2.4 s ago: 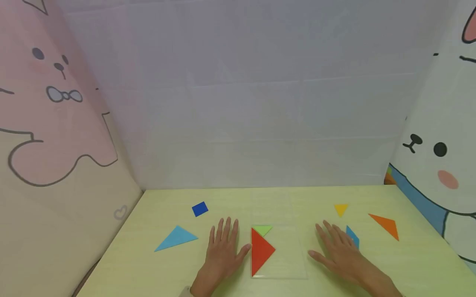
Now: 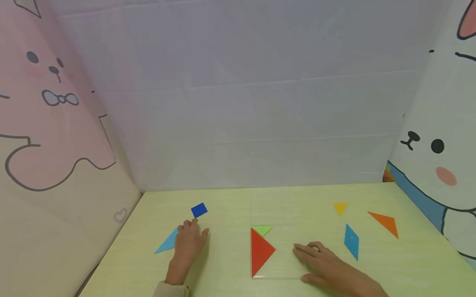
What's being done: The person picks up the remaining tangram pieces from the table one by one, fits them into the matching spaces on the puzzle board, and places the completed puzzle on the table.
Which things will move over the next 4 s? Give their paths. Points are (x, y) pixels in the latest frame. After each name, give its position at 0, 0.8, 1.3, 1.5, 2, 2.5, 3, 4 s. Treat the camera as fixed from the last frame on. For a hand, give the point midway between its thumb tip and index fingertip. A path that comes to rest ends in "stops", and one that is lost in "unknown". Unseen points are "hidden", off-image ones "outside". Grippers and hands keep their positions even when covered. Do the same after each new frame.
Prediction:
large light blue triangle: (172, 241) (172, 241) (172, 241) (172, 241) (178, 239) (177, 238) (179, 238) (182, 238)
left hand: (200, 226) (191, 229) (187, 230) (186, 232) (184, 235) (181, 236) (181, 236) (185, 236)

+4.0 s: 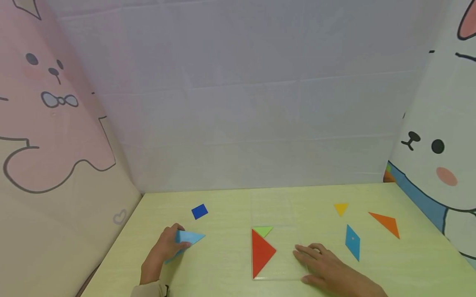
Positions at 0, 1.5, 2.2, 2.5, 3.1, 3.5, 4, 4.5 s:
large light blue triangle: (184, 241) (200, 239) (211, 235) (216, 236) (223, 236) (228, 235) (239, 237) (246, 237)
left hand: (186, 237) (200, 232) (211, 229) (216, 229) (223, 231) (227, 232) (238, 237) (246, 237)

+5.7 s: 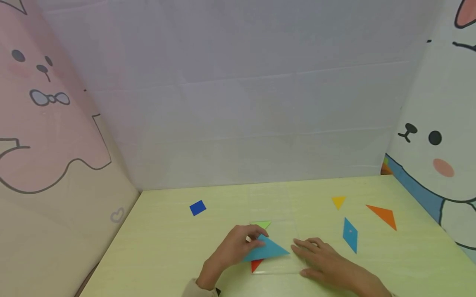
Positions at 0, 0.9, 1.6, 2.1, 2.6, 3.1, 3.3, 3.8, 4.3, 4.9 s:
large light blue triangle: (264, 250) (273, 259) (276, 262) stops
left hand: (265, 242) (275, 250) (278, 254) stops

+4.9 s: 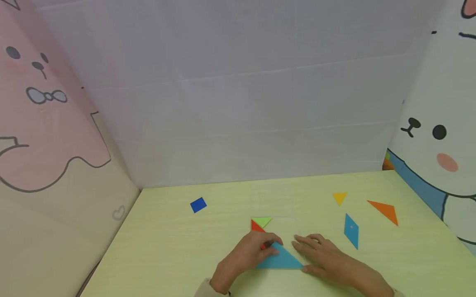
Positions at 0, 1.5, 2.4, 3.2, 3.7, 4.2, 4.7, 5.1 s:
left hand: (280, 250) (278, 253) (276, 255) (277, 261) stops
right hand: (295, 256) (294, 259) (295, 256) (296, 256) (297, 255) (296, 254) (304, 242) (315, 233)

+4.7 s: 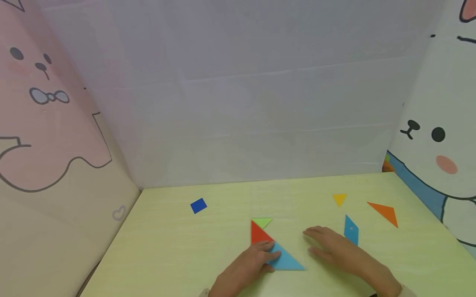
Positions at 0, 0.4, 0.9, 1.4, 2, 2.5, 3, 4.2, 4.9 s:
right hand: (304, 243) (315, 234) (328, 227) (342, 226) (347, 228) (349, 229) (350, 228) (347, 228) (343, 222)

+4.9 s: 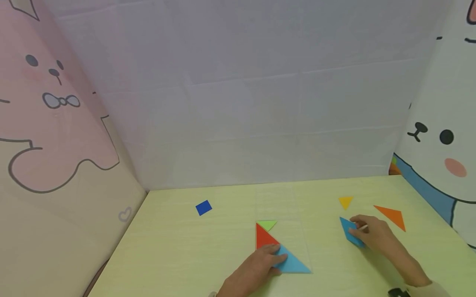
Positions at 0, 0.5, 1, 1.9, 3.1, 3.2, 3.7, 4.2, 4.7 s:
blue parallelogram: (353, 233) (343, 231) (334, 231) (321, 240) (311, 251) (310, 252) (306, 252) (302, 250) (302, 250)
right hand: (349, 225) (340, 224) (331, 225) (318, 235) (307, 246) (306, 247) (302, 247) stops

